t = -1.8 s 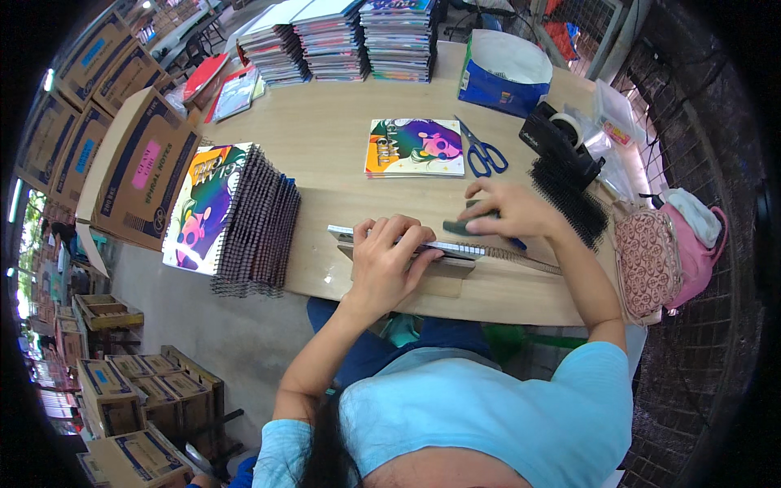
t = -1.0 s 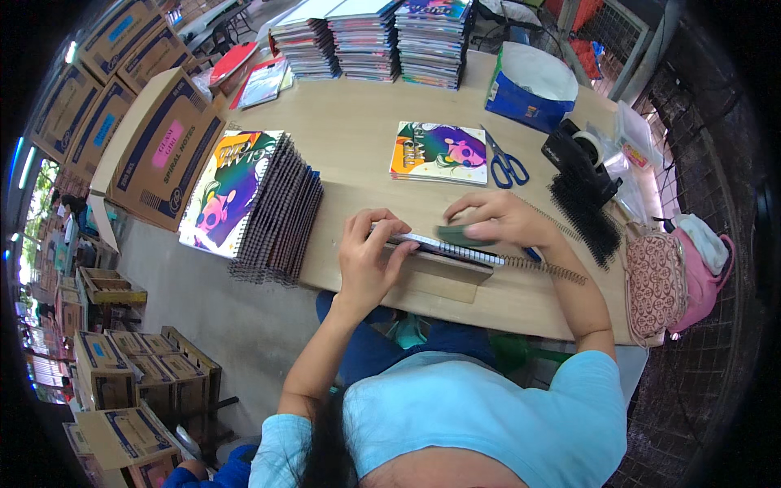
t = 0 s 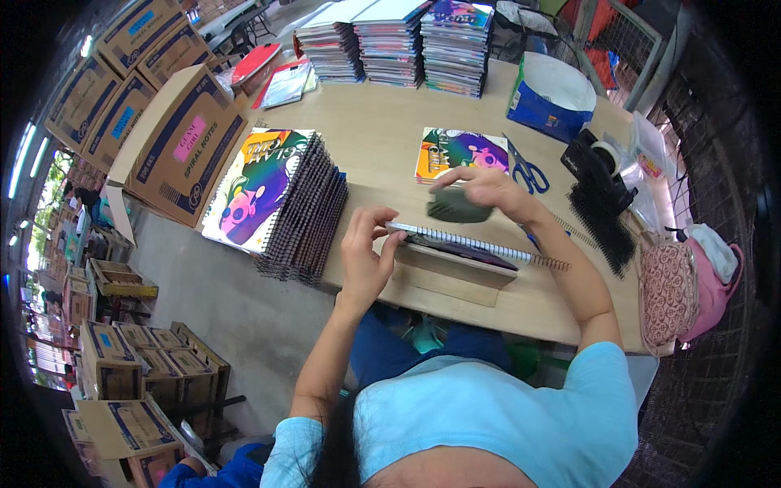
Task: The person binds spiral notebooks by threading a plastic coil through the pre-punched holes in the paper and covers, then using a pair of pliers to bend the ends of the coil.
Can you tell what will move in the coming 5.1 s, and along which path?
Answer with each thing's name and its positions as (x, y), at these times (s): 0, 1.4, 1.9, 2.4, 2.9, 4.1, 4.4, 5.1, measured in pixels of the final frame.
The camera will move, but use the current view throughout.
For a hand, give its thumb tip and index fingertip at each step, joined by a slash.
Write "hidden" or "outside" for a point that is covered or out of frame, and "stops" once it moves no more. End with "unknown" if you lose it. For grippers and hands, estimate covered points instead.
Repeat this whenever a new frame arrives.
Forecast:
Glam Girl notebook: (454, 248) (457, 246) (466, 244) (464, 243) (472, 241) (257, 181) stops
Glam Girl notebook: (464, 155) (464, 155) (464, 155) (464, 155) (464, 155) (464, 155) (453, 140) (380, 206)
black spiral coil: (482, 245) (467, 240) (474, 234) (475, 233) (484, 224) (285, 188) stops
dark green rubber pad: (459, 205) (431, 206) stops
blue-handled pliers: (532, 238) (451, 200) (406, 214) (406, 211) (535, 206) (545, 211) stops
brown cardboard stand: (451, 273) (451, 273) (451, 273) (451, 273) (451, 273) (448, 248) (443, 251) (443, 251)
left hand: (399, 230)/(391, 209) (408, 229)/(389, 194) (411, 225)/(391, 187) (410, 223)/(388, 185) (428, 232)/(451, 205) (426, 160)/(406, 155) (417, 147)/(406, 142) (348, 222)/(336, 205)
right hand: (449, 216)/(443, 213) (458, 205)/(444, 181) (429, 218)/(426, 209) (422, 221)/(425, 206) (534, 214)/(538, 199) (501, 255)/(499, 228) (518, 224)/(531, 193) (443, 208)/(436, 188)

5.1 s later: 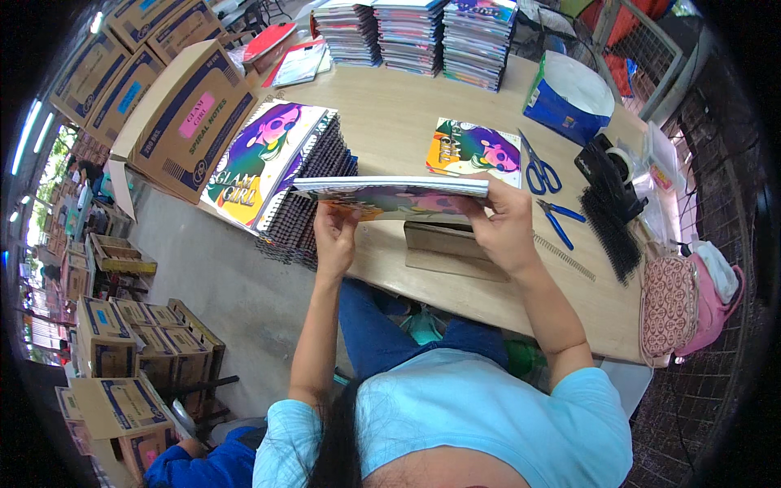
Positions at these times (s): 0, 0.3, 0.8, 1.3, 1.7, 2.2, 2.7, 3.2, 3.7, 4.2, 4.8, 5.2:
Glam Girl notebook: (393, 195) (392, 196) (479, 222) (465, 226) (459, 228) (457, 225) (457, 224) (451, 231) (458, 232) (461, 236) (468, 237) (472, 235)
black spiral coil: (564, 256) (564, 256) (564, 256) (572, 239) (584, 241) (570, 242) (554, 241) (551, 261) (551, 261) (548, 257) (529, 248) (515, 241)
dark green rubber pad: (444, 199) (444, 199) (444, 199) (444, 199) (444, 199) (444, 199) (444, 199) (444, 199) (487, 192) (550, 224) (522, 207) (490, 201)
left hand: (357, 209)/(345, 190) (360, 208)/(349, 190) (415, 234)/(402, 198) (509, 251)/(519, 212) (516, 242)/(522, 236) (516, 240)/(518, 235) (514, 237)/(519, 223) (522, 262)/(524, 246) (512, 252)/(510, 228) (489, 247)/(488, 231) (457, 232)/(452, 200) (442, 228)/(431, 210)
right hand: (458, 202)/(453, 181) (456, 200)/(452, 183) (520, 235)/(521, 213) (543, 235)/(542, 219) (545, 239)/(540, 226) (536, 245)/(534, 233) (532, 245)/(534, 232) (522, 215)/(518, 192) (493, 213)/(476, 198) (544, 235)/(517, 225) (514, 222)/(496, 211) (500, 209)/(490, 193)

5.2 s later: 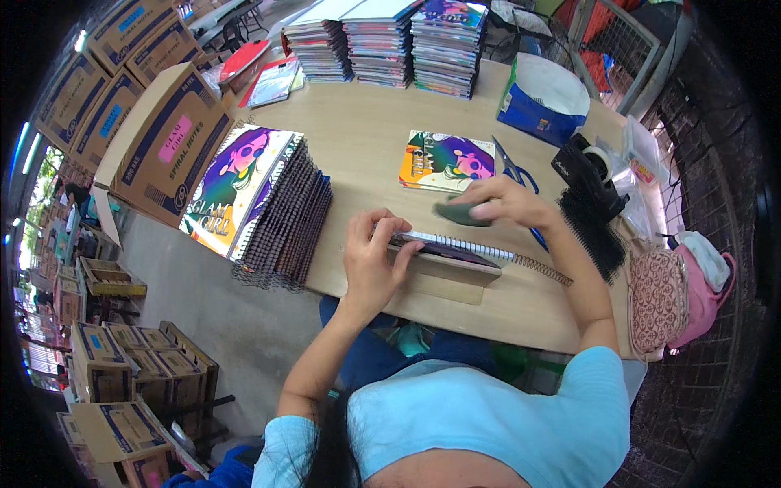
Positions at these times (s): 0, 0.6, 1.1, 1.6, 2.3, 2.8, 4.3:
Glam Girl notebook: (445, 249) (437, 241) (434, 247) (437, 246) (440, 245) (442, 246) (237, 187)
black spiral coil: (491, 251) (468, 239) (452, 241) (449, 242) (449, 240) (451, 239) (266, 194)
dark green rubber pad: (464, 212) (429, 211) (420, 203) (416, 197) stops
blue-handled pliers: (537, 235) (537, 235) (537, 235) (537, 235) (382, 222) (381, 221) (540, 255)
left hand: (414, 244)/(402, 227) (374, 231)/(371, 218) (375, 236)/(353, 197) (384, 236)/(372, 212) (388, 231)/(374, 198) (392, 227)/(374, 190) (405, 162)/(386, 160)
right hand: (473, 221)/(464, 205) (441, 218)/(431, 212) (416, 204)/(410, 210) (484, 218)/(491, 191) (423, 212)/(393, 190) (415, 218)/(413, 202) (491, 270)/(499, 242)

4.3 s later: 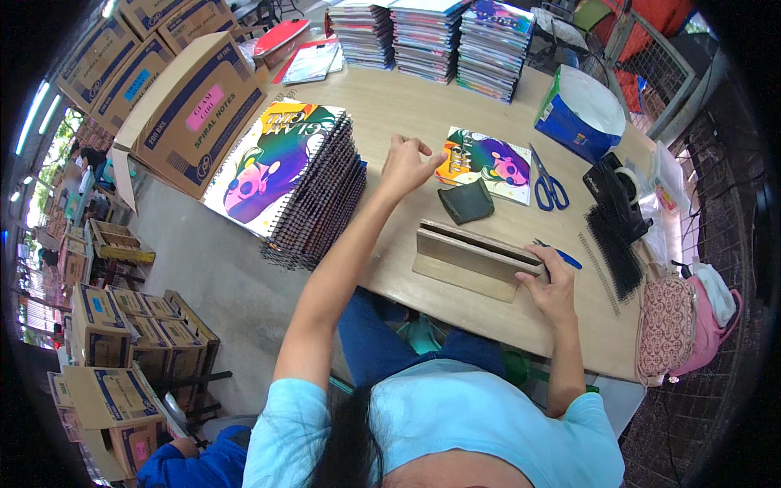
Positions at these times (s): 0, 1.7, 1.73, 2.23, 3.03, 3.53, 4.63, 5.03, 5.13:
Glam Girl notebook: (484, 163) (471, 220) (478, 225) (479, 244) (470, 243) (471, 244) (472, 251) stops
black spiral coil: hidden hidden hidden hidden (566, 261) (559, 268) (574, 275) (558, 284) (550, 278)
dark green rubber pad: (466, 201) (466, 201) (466, 201) (466, 201) (466, 201) (466, 201) (574, 242) (573, 246) (562, 256)
left hand: (449, 160)/(428, 154) (419, 220)/(416, 199) (424, 225)/(419, 200) (447, 258)/(410, 212) (532, 260)/(534, 252) (529, 266)/(537, 249) (509, 267)/(506, 256) (512, 273)/(509, 259) (514, 274)/(510, 259)
right hand: (520, 277)/(531, 251) (519, 247)/(525, 231) (523, 252)/(530, 235) (585, 251)/(596, 244) (552, 261)/(550, 248) (542, 274)/(546, 260) (570, 258)/(549, 244) (581, 253)/(543, 242) (563, 258)/(535, 247)

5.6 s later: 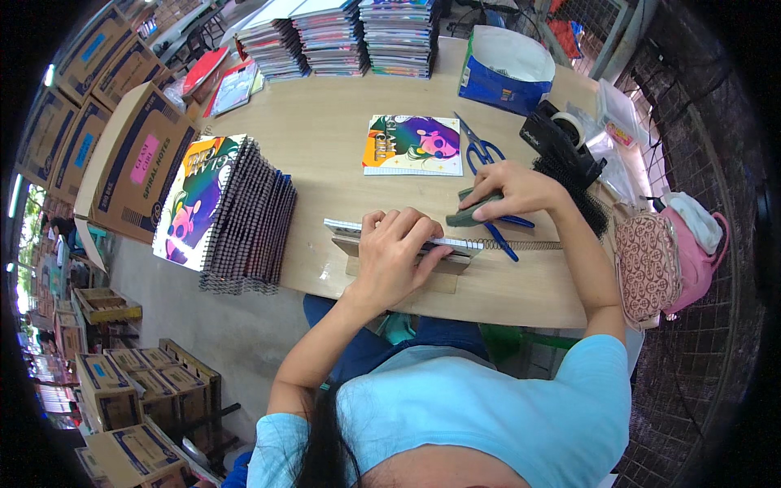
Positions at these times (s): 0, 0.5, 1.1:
black spiral coil: (510, 245) (501, 247) (488, 244)
dark green rubber pad: (473, 210) (490, 217) (461, 208)
left hand: (445, 250)/(433, 239) (444, 250)/(433, 235) (418, 243)/(404, 227)
right hand: (489, 229)/(466, 220) (491, 229)/(464, 225) (463, 222)/(448, 214)

